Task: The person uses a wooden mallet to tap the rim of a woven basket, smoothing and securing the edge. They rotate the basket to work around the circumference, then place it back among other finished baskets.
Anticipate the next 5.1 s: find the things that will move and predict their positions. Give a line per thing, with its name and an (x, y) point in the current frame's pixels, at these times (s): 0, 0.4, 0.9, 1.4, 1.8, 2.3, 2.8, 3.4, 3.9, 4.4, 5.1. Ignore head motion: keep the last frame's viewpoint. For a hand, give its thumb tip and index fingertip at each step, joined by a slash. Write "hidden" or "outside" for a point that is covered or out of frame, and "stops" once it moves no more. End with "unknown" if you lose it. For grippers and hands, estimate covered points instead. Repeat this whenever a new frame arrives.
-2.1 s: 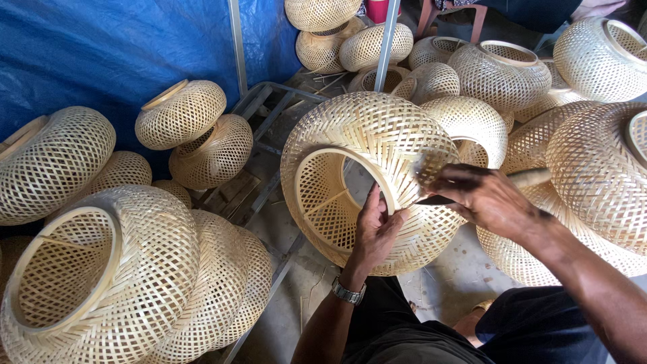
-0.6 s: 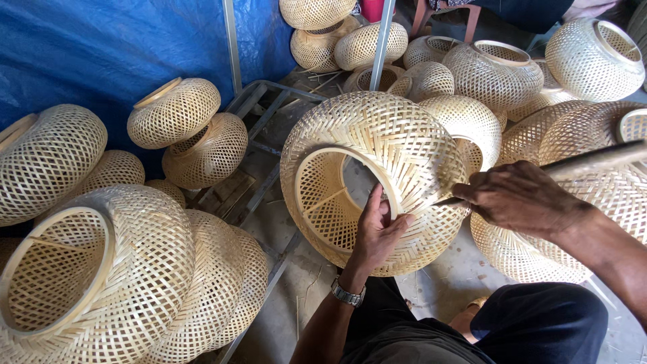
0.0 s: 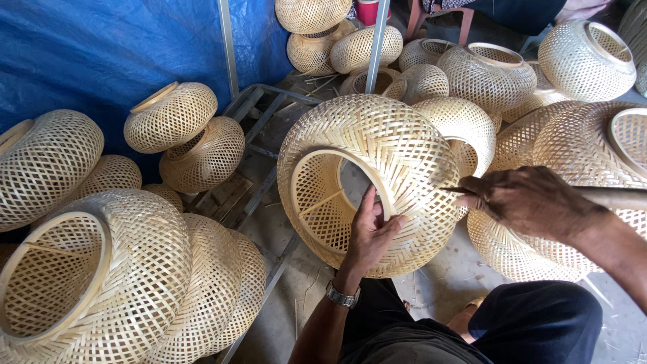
round woven bamboo basket: (368, 185) (368, 185) (370, 185) (372, 185) (374, 187) (375, 186) (375, 188) (383, 188) (376, 187) stops
knife with long wooden handle: (551, 195) (545, 194) (537, 183) (532, 181) (520, 172) (530, 174) (527, 173) (523, 169) (528, 187) (519, 184) (524, 201)
left hand: (403, 218)/(374, 178) (407, 218)/(379, 177) (412, 223)/(385, 182) (413, 227)/(388, 183) (414, 229)/(391, 185) (413, 228)/(389, 184) (415, 230)/(392, 186) (412, 232)/(397, 189) (405, 226)/(386, 181) stops
right hand: (465, 206)/(459, 192) (462, 218)/(463, 200) (463, 216)/(446, 210) (458, 215)/(439, 209) (447, 224)/(464, 212) (451, 214)/(450, 210) (441, 216)/(446, 206) (448, 218)/(480, 213) (449, 219)/(445, 205) (466, 216)/(473, 214) (438, 221)/(456, 215)

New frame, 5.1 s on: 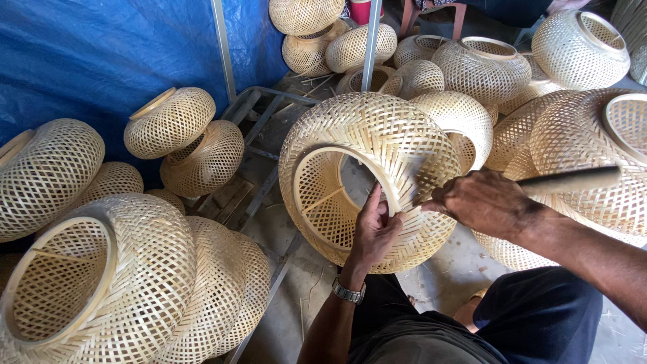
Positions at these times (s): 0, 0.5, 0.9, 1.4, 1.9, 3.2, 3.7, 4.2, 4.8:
round woven bamboo basket: (369, 182) (369, 182) (368, 182) (361, 184) (360, 184) (386, 191) stops
knife with long wooden handle: (517, 189) (523, 195) (491, 226) (493, 235) (487, 242) (526, 228) (499, 207) (497, 207) (541, 209)
left hand: (404, 215)/(381, 176) (401, 213)/(388, 186) (399, 211)/(390, 187) (397, 211)/(379, 182) (398, 212)/(376, 184) (414, 214)/(410, 195) (414, 217)/(411, 196) (402, 206)/(403, 198) (408, 204)/(405, 198)
right hand: (434, 213)/(451, 206) (488, 174)/(488, 176) (475, 197)/(475, 234) (468, 218)/(461, 196) (442, 219)/(434, 199) (465, 225)/(461, 183) (443, 229)/(429, 189) (436, 226)/(429, 190) (479, 204)/(447, 186)

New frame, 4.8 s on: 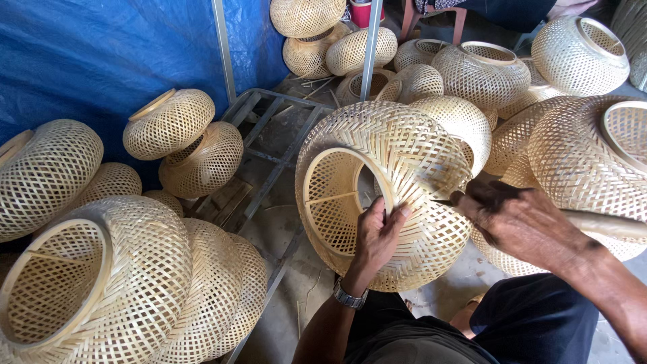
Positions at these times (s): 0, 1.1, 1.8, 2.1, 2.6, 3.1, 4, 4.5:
knife with long wooden handle: (541, 216) (543, 221) (547, 191) (545, 208) (552, 215) (503, 217) (490, 228) (492, 228)
left hand: (408, 209)/(405, 203) (414, 211)/(412, 206) (416, 217)/(415, 210) (418, 214)/(417, 211) (408, 211)/(408, 211) stops
right hand: (478, 210)/(447, 193) (483, 224)/(446, 214) (480, 209)/(480, 209) (482, 217)/(478, 217) (499, 215)/(506, 226) (464, 208)/(471, 181) (440, 235)/(427, 217) (435, 231)/(421, 207)

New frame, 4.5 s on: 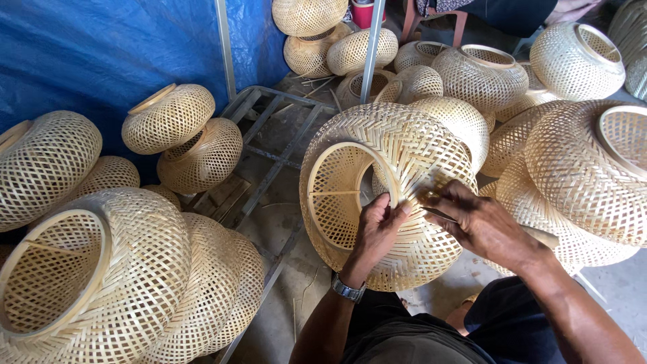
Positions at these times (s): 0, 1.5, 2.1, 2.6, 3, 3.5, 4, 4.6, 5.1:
knife with long wooden handle: (491, 224) (488, 234) (489, 210) (507, 217) (508, 225) (499, 230) (494, 230) (495, 231) (487, 231)
left hand: (409, 206)/(408, 206) (404, 208)/(402, 201) (412, 212)/(405, 213) (413, 220)/(409, 201) (417, 221)/(416, 204) (417, 225)/(416, 210) (426, 224)/(420, 215) (421, 222)/(414, 219) (418, 217)/(416, 205)
right hand: (435, 227)/(421, 203) (440, 238)/(413, 214) (432, 204)/(438, 170) (458, 221)/(448, 200) (454, 236)/(444, 209) (448, 234)/(441, 216) (447, 235)/(439, 217) (447, 226)/(439, 213) (439, 227)/(433, 213)

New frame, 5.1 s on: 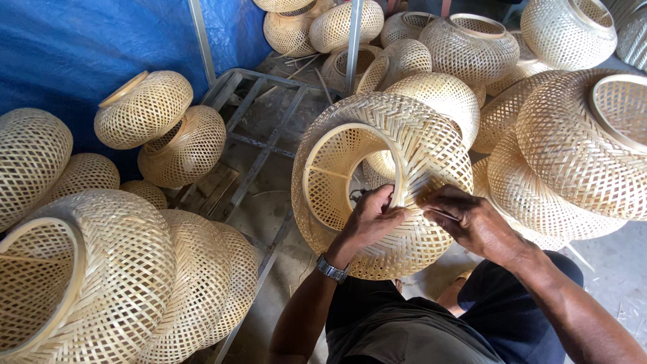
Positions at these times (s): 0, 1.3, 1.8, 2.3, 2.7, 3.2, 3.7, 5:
knife with long wooden handle: (480, 224) (477, 212) (471, 213) (492, 224) (490, 221) (488, 204) (484, 214) (478, 220)
left hand: (408, 212)/(407, 199) (400, 208)/(399, 202) (405, 206)/(399, 206) (394, 201)/(393, 195) (396, 203)/(394, 199) (399, 208)/(395, 208) (404, 211)/(397, 209) (412, 214)/(406, 207)
right hand: (431, 222)/(424, 207) (436, 214)/(424, 196) (423, 212)/(414, 199) (454, 206)/(469, 179) (442, 208)/(442, 189) (466, 208)/(429, 189) (463, 223)/(433, 199) (448, 219)/(436, 206)

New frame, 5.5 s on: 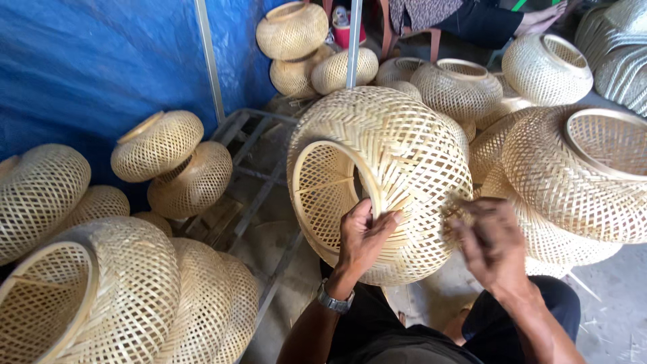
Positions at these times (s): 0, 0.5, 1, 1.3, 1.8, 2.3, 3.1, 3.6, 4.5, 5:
round woven bamboo basket: (379, 185) (366, 171) (362, 167) (367, 170) (364, 171) (347, 164) (340, 168) (340, 172) (348, 196) (355, 200)
knife with long wooden handle: (483, 248) (455, 259) (433, 269) (445, 264) (484, 241) (457, 245) (447, 242) (479, 228) (456, 239) (463, 247)
left hand: (399, 216)/(395, 204) (398, 207)/(391, 197) (386, 207)/(380, 198) (386, 208)/(380, 197) (388, 207)/(383, 205) (396, 217)/(388, 207) (392, 221)/(383, 212) (386, 218)/(377, 207) (382, 227)/(378, 218) (346, 212)/(354, 205)
right hand: (452, 222)/(452, 208) (425, 242)/(423, 241) (401, 264)/(410, 208) (410, 254)/(422, 192) (450, 226)/(443, 221) (425, 217)/(426, 196) (413, 223)/(421, 198) (444, 199)/(456, 183) (403, 210)/(438, 168) (419, 225)/(452, 184)

